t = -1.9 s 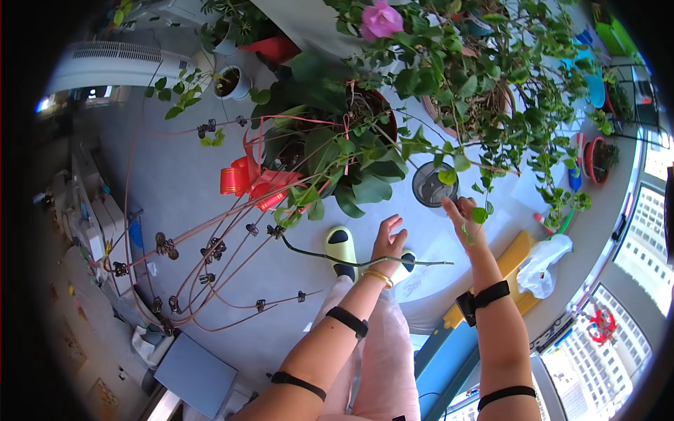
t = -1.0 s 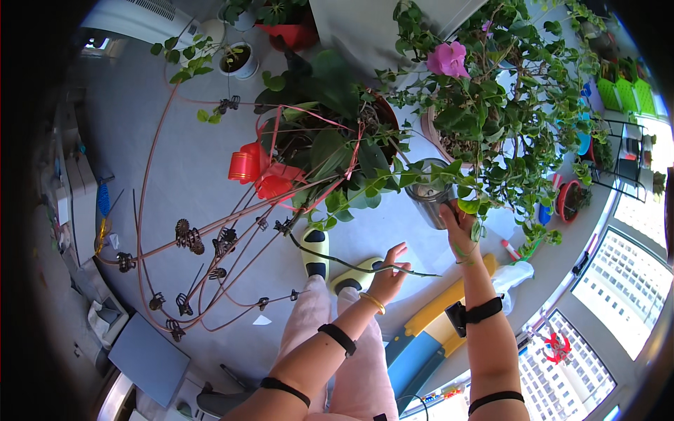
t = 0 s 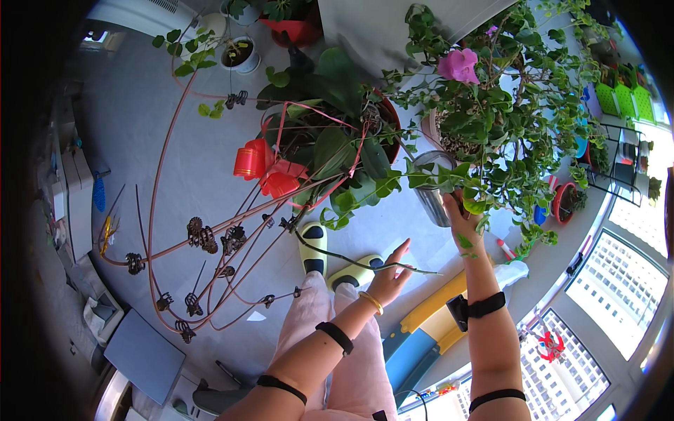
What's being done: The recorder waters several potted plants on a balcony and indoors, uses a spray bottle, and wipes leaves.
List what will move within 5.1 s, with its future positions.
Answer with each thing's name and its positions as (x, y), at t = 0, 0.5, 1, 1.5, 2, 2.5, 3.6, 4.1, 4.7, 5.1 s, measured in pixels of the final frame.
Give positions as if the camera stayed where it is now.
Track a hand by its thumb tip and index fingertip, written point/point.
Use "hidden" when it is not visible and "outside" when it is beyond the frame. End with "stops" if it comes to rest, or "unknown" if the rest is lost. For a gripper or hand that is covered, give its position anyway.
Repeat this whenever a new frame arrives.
gray translucent watering can with long spout: (437, 188) (437, 202) (440, 200) (443, 195) (441, 187) (439, 191) (437, 192) (434, 182) (436, 176) (430, 171)
left hand: (412, 269)/(407, 240) (411, 273)/(407, 243) (418, 268)/(412, 237) (420, 267)/(415, 237) (419, 267)/(414, 236) (427, 252)/(416, 217) (422, 256)/(411, 220) (418, 258)/(407, 224) unknown
right hand: (447, 199)/(450, 200) (448, 212)/(449, 212) (451, 208)/(452, 214) (454, 204)/(453, 199) (454, 194)/(452, 191) (452, 196)/(451, 198) (448, 198)/(450, 204) (447, 188)/(445, 185) (446, 188)/(446, 182) (444, 181)/(443, 177)

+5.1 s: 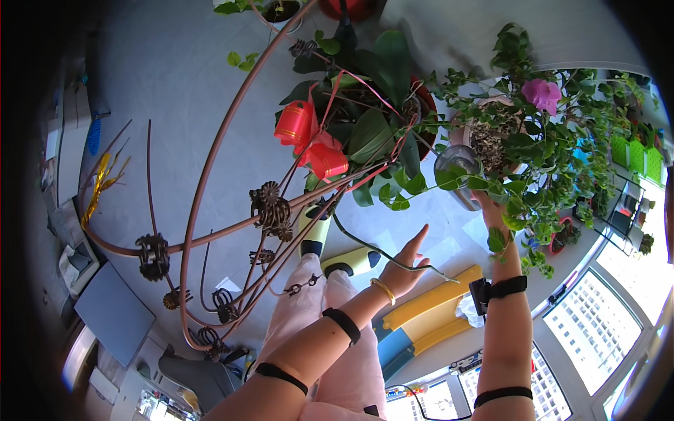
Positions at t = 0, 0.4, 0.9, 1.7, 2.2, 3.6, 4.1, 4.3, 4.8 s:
gray translucent watering can with long spout: (461, 177) (458, 178) (470, 195) (467, 186) (470, 200) (445, 221) (460, 235) (462, 228) (474, 240)
right hand: (473, 190)/(472, 186) (468, 193)/(469, 188) (482, 202)/(481, 200) (481, 191)/(479, 194) (482, 204)/(480, 211) (451, 242)/(448, 250) (468, 255)/(464, 261) (470, 250)/(467, 257) (477, 261)/(476, 263)

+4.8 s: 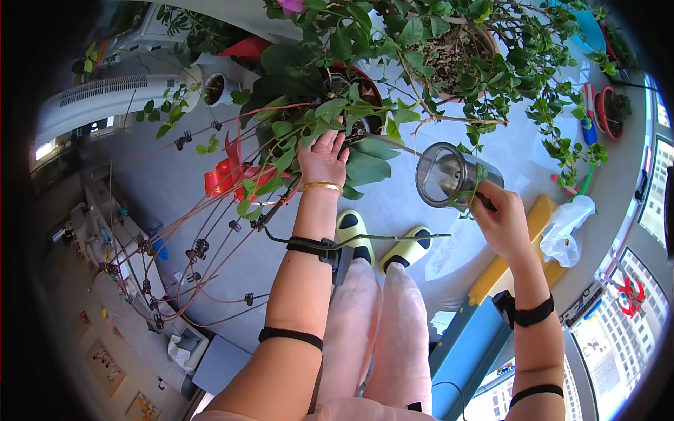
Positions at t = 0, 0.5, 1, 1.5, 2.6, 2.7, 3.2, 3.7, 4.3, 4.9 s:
gray translucent watering can with long spout: (456, 177) (456, 179) (444, 167) (438, 160) (446, 165) (443, 163) (441, 163) stops
right hand: (474, 201)/(478, 202) (472, 205)/(480, 210) (454, 190)/(464, 196) (441, 180)/(452, 186) (454, 184)/(462, 189) (451, 182)/(459, 186) unknown

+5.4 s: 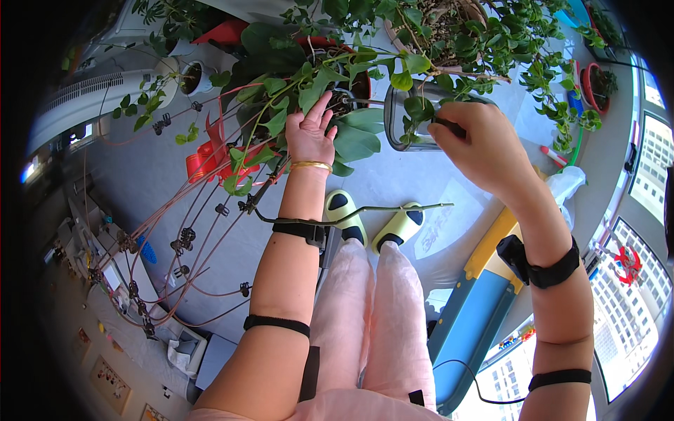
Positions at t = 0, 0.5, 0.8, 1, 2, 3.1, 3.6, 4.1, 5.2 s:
gray translucent watering can with long spout: (434, 116) (434, 113) (441, 120) (443, 122) (433, 143) (456, 167) (479, 272) (399, 356) (186, 278)
left hand: (300, 111)/(326, 93) (299, 111)/(326, 92) (298, 112)/(327, 93) (298, 112)/(327, 93) (305, 111)/(334, 95) (357, 196)/(358, 193) (385, 311)/(388, 296) (272, 364)/(282, 352) (157, 219)/(166, 210)
right hand: (442, 130)/(451, 138) (443, 126)/(449, 132) (452, 132)/(461, 139) (455, 135)/(464, 141) (458, 160)/(457, 165) (475, 189)/(474, 201) (490, 293)/(483, 302) (400, 382)/(391, 386) (184, 298)/(180, 298)

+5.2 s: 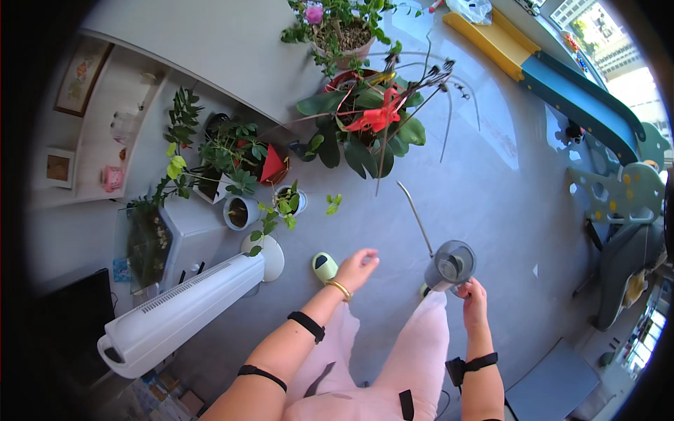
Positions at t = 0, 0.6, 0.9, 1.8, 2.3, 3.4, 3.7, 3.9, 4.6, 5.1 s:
gray translucent watering can with long spout: (450, 266) (407, 194) (404, 190) (371, 191) (368, 192) (379, 202) (382, 199) (382, 193) (365, 192) (360, 192)
left hand: (377, 260)/(375, 253) (378, 161)/(386, 167) (386, 158)/(394, 160) (379, 157)/(387, 159) (378, 155)/(385, 155) (383, 164)/(388, 166) (383, 159)/(388, 160) (382, 159)/(387, 158) (349, 165)/(360, 172) (330, 204)/(338, 205)
right hand: (468, 285)/(466, 291) (421, 205)/(422, 213) (420, 198)/(417, 203) (384, 192)/(385, 190) (381, 190)/(382, 187) (391, 199)/(390, 196) (394, 199)/(392, 195) (390, 199)/(388, 195) (364, 196)/(363, 195) (357, 193)/(357, 190)

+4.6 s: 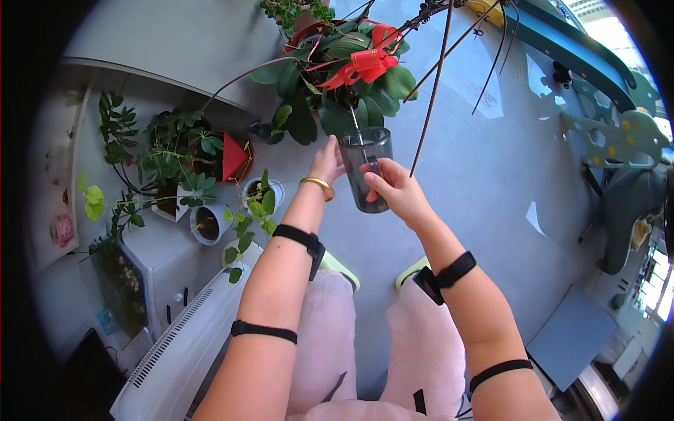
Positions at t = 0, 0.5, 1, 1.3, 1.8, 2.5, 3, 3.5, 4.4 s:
gray translucent watering can with long spout: (368, 169) (358, 171) (346, 164) (346, 163) (347, 176) (341, 176) (337, 160) (343, 159) (365, 134)
left hand: (333, 137)/(347, 144) (320, 195)/(329, 193) (314, 212)/(327, 211) (306, 219)/(322, 217) (302, 238)/(317, 234) (303, 233)/(318, 231) (306, 199)/(309, 192) (328, 185)/(328, 183) (346, 170)/(346, 170)
right hand: (368, 176)/(365, 174) (357, 173)/(353, 168) (344, 164)/(342, 162) (343, 164)/(341, 160) (346, 175)/(344, 170) (340, 174)/(339, 169) (332, 158)/(330, 154) (343, 163)/(339, 159) (366, 134)/(357, 136)

